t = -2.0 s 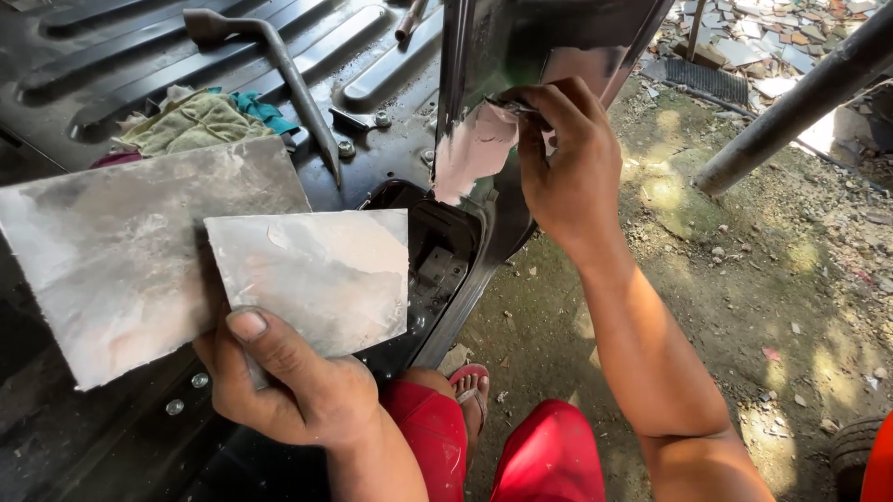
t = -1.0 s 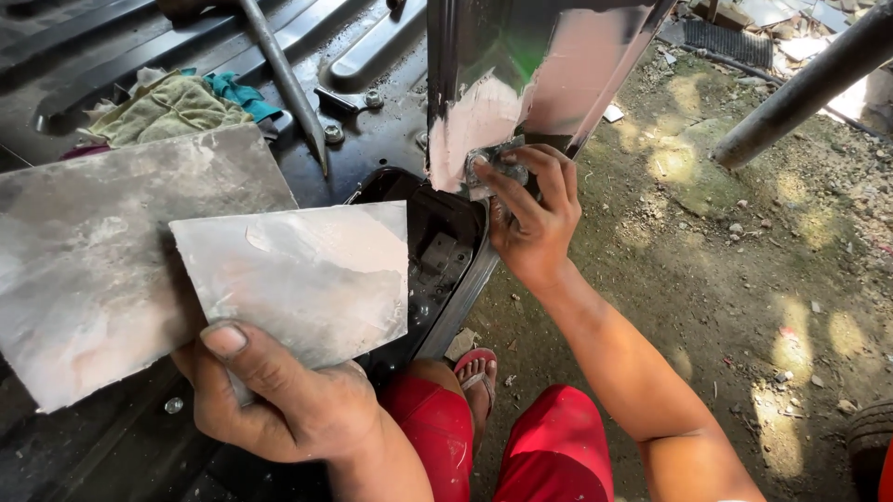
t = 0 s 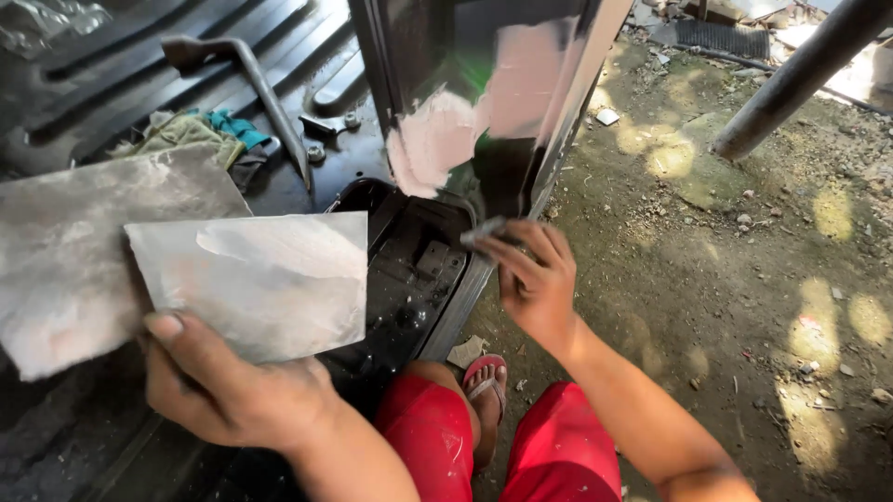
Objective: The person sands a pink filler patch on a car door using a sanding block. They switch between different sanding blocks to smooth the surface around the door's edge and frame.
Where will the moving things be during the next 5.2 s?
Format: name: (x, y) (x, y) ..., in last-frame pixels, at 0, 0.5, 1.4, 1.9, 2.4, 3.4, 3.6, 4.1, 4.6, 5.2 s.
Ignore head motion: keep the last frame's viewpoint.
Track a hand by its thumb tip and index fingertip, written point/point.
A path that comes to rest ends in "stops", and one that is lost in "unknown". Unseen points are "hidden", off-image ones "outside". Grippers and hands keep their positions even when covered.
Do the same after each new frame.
large rectangular metal putty blade: (98, 254) (387, 334) (381, 373) (368, 352) (361, 349) (371, 341) (363, 348) (347, 351) (357, 362) (391, 361)
medium metal putty blade with pink filler: (255, 286) (406, 435) (426, 467) (412, 435) (401, 433) (421, 415) (416, 425) (404, 426) (411, 440) (438, 454)
small dark filler spreader: (483, 231) (490, 494) (515, 498) (530, 190) (482, 126) (502, 424) (472, 421) (510, 412) (458, 395) (477, 424)
left hand: (167, 326)/(170, 317) (354, 386)/(394, 380) (362, 428)/(375, 422) (351, 390)/(386, 360) (354, 391)/(384, 384) (360, 393)/(372, 388) (350, 402)/(365, 399) (335, 415)/(342, 417) (365, 422)/(381, 434) (386, 413)/(422, 412)
right hand: (509, 252)/(481, 238) (527, 495)/outside (541, 484)/(521, 480) (549, 200)/(528, 174) (483, 128)/(473, 131) (512, 445)/(493, 418) (476, 429)/(459, 416) (528, 417)/(512, 405) (518, 398)/(459, 404) (501, 430)/(459, 438)

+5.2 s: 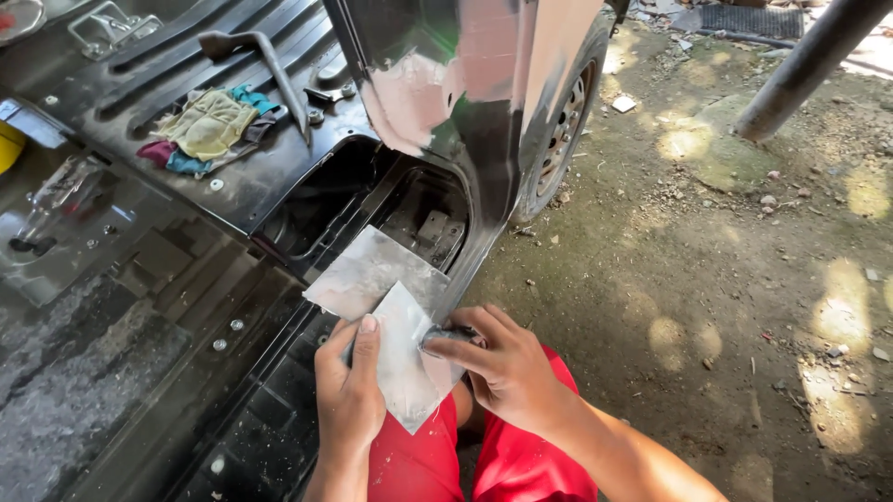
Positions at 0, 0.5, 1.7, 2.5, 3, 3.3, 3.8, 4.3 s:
large rectangular metal putty blade: (374, 279) (367, 289) outside hidden hidden hidden hidden hidden
medium metal putty blade with pink filler: (413, 357) (401, 366) outside hidden hidden hidden hidden hidden
small dark filler spreader: (449, 337) (470, 367) (572, 0) hidden hidden hidden hidden hidden
left hand: (368, 317)/(402, 326) (344, 334)/(351, 331) outside unknown
right hand: (473, 347)/(430, 343) (479, 372)/(458, 376) (664, 76)/outside unknown

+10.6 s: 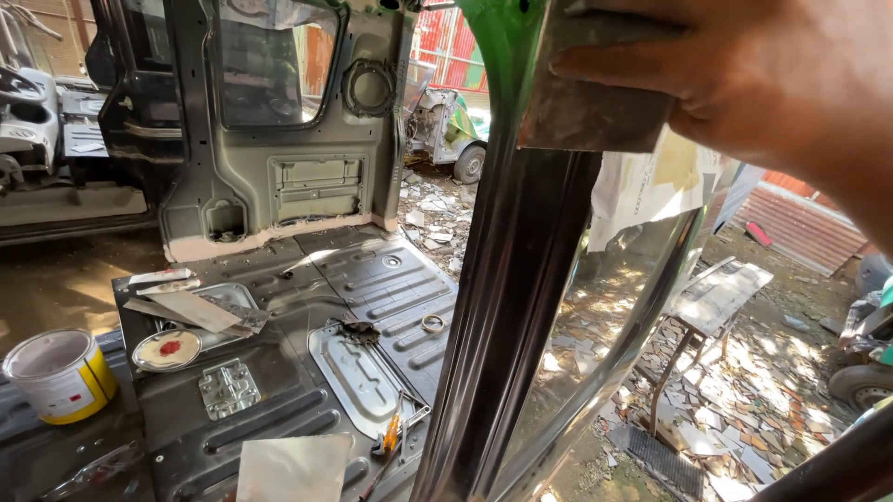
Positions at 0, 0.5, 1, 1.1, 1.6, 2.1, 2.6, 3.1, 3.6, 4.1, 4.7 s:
large rectangular metal putty blade: (600, 81) (623, 95) (759, 208) (735, 349) outside (496, 484) (325, 483) (516, 210) hidden hidden outside
medium metal putty blade with pink filler: hidden hidden (288, 444) (334, 422) (354, 450) outside outside outside outside outside outside
right hand: (640, 65)/(581, 54) (669, 47)/(604, 63) (809, 278)/(690, 180) outside/(639, 316) (581, 473)/outside outside/(434, 462) (320, 501)/outside (510, 263)/(553, 193) (516, 96)/(530, 74) (487, 84)/(482, 74) outside

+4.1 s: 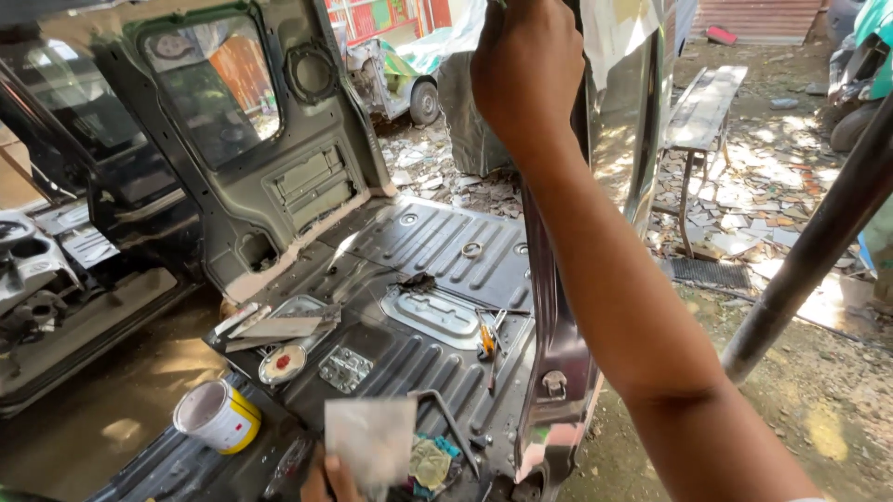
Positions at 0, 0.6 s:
medium metal putty blade with pink filler: (370, 441) (428, 374)
left hand: (360, 437)/(350, 420) (365, 394)/(359, 389)
right hand: (505, 5)/(499, 0) (537, 357)/(494, 340)

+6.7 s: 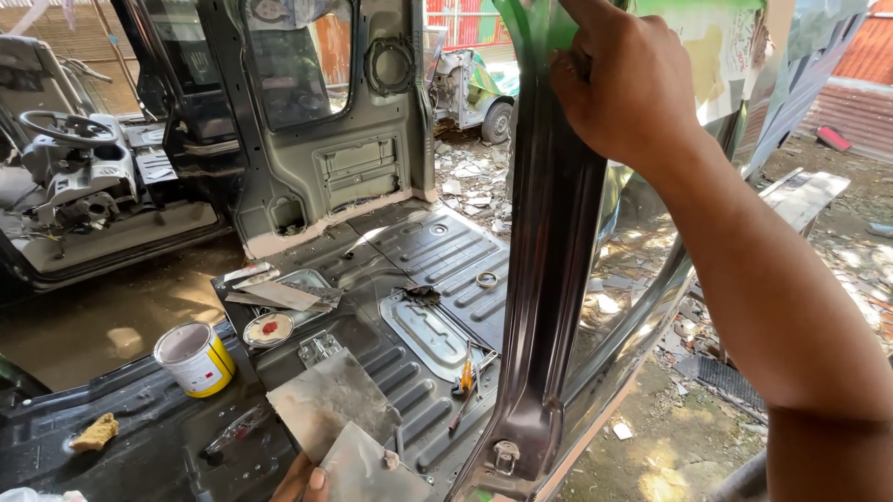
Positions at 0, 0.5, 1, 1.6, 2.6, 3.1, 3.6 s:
large rectangular metal putty blade: hidden (349, 384) (447, 371) (370, 329) (266, 353) (246, 367) (234, 374)
medium metal putty blade with pink filler: hidden (383, 463) (469, 467) (394, 435) (314, 439) (293, 455) (278, 450)
small dark filler spreader: hidden hidden hidden (439, 405) (492, 177) (520, 55) hidden
right hand: (572, 57)/(555, 32) (555, 210)/(539, 233) (520, 376)/(494, 330) (463, 406)/(432, 397) (353, 395)/(355, 389) (501, 25)/(507, 40) (516, 26)/(500, 30)

